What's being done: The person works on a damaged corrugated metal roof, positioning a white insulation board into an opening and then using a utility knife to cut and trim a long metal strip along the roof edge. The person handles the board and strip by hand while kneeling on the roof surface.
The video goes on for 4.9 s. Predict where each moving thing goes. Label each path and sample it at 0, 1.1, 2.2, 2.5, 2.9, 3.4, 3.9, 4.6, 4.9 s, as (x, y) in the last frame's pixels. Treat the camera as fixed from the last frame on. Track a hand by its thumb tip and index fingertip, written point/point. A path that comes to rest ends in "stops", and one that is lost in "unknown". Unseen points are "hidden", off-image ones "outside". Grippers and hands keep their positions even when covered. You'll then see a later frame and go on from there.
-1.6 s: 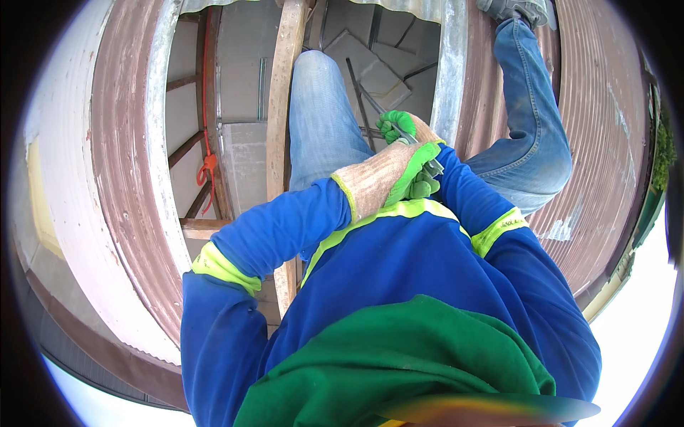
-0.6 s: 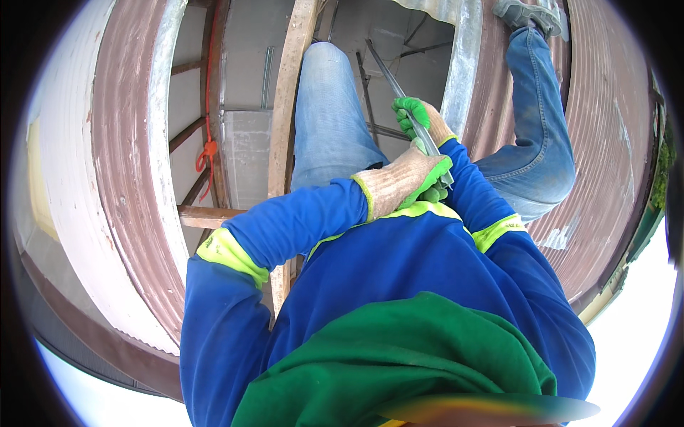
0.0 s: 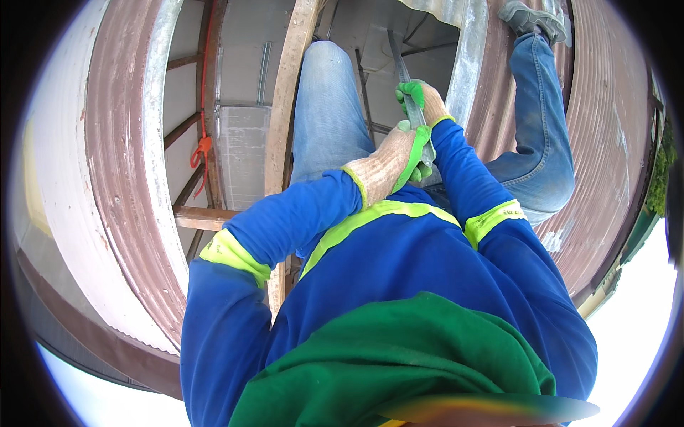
long metal strip: (407, 85) (412, 99) (402, 121) (404, 119) (411, 117) (403, 133) (414, 121) (407, 46) (402, 61)
white insulation board: (377, 56) (380, 50) (388, 55) (387, 55) (396, 62) (418, 58) (403, 55) (392, 36) (417, 41)
left hand: (432, 134)/(432, 148) (429, 153)/(416, 166) (460, 167)/(442, 170) (451, 163)/(434, 161) (450, 171)/(432, 165) (400, 188)/(395, 183) (402, 164)/(404, 159) (417, 78)/(421, 77) (427, 112)/(425, 103)
right hand: (401, 87)/(399, 92) (404, 102)/(404, 105) (418, 124)/(402, 122) (416, 125)/(407, 113) (415, 123)/(409, 112) (391, 139)/(388, 136) (411, 100)/(410, 104) (401, 66)/(396, 55) (400, 85)/(396, 78)

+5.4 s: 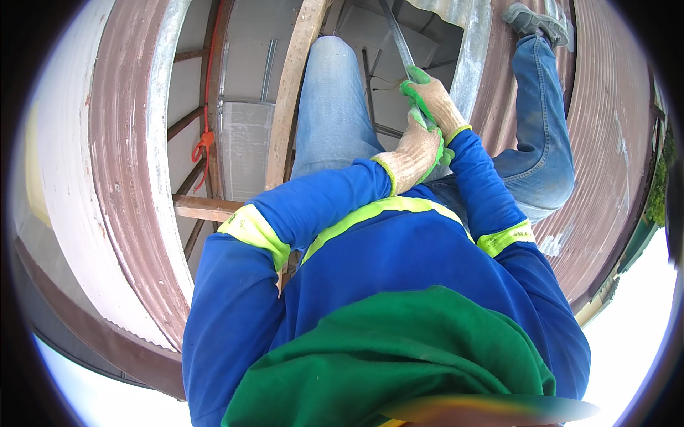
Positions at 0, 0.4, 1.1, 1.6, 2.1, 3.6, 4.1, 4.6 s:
long metal strip: (409, 64) (411, 111) (403, 103) (404, 93) (397, 89) (421, 62) (414, 47) (411, 68)
white insulation board: (415, 45) (402, 43) (409, 43) (406, 35) (396, 27) hidden hidden hidden
left hand: (441, 133)/(429, 119) (444, 153)/(432, 154) (444, 159)/(425, 144) (444, 159)/(422, 130) (436, 146)/(415, 126) (424, 103)/(427, 98) (423, 89)/(424, 88) (424, 123)/(420, 118)
right hand: (405, 90)/(409, 75) (423, 113)/(413, 113) (408, 107)/(397, 104) (408, 97)/(399, 99) (403, 93)/(396, 95) (421, 87)/(421, 86) (407, 67)/(410, 62) (402, 88)/(405, 82)

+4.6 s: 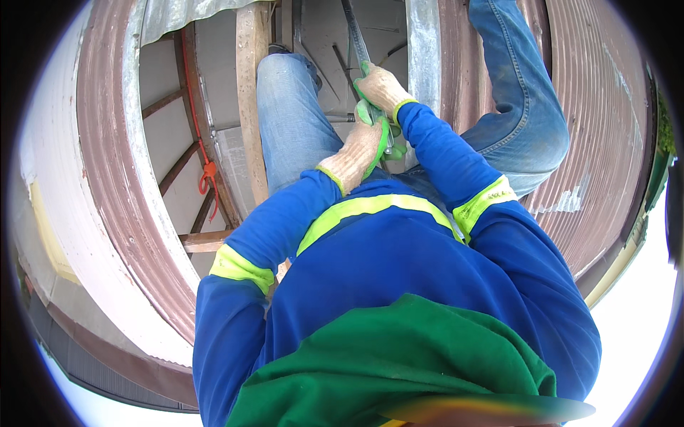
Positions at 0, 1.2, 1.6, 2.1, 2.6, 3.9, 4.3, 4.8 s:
long metal strip: (363, 59) (369, 77) (367, 74) (405, 80) (405, 80) (378, 121) (369, 120) (403, 94)
white insulation board: hidden hidden hidden (330, 65) (329, 64) (349, 65) (319, 53) (317, 54)
left hand: (387, 113)/(385, 108) (359, 72)/(358, 77) (236, 100)/(218, 95) (252, 106)/(235, 107) (252, 107)/(234, 107) (252, 105)/(234, 106) stops
right hand: (362, 80)/(367, 72) (378, 93)/(373, 88) (389, 91)/(381, 84) (423, 106)/(417, 95) (430, 105)/(428, 101) (379, 109)/(374, 117) (376, 106)/(364, 102) (408, 83)/(395, 88)

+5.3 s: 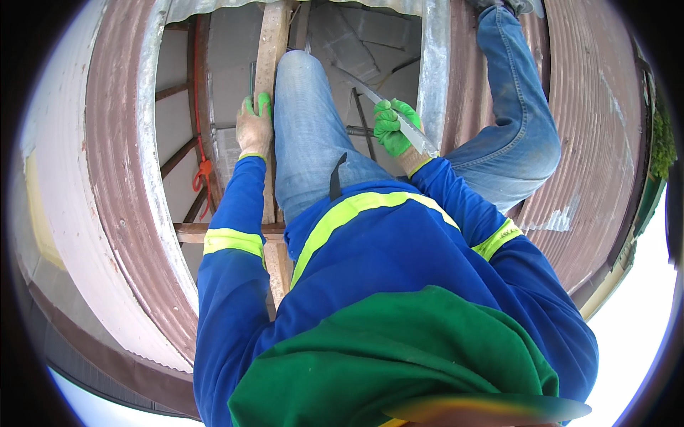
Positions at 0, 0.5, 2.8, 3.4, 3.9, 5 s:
long metal strip: (393, 113) (422, 122) (400, 83) (391, 50) (396, 46) (402, 97)
white insulation board: (348, 47) (322, 57) (350, 36) hidden hidden (333, 50)
left hand: (265, 97)/(248, 97) (269, 95)/(250, 95) (273, 99)/(253, 100) (272, 96)/(253, 97) (272, 99)/(252, 100) (285, 121)/(253, 112)
right hand: (394, 100)/(388, 105) (439, 115)/(432, 122) (401, 73)/(405, 80) (382, 50)/(384, 51) (386, 50)/(391, 46) (408, 90)/(405, 94)

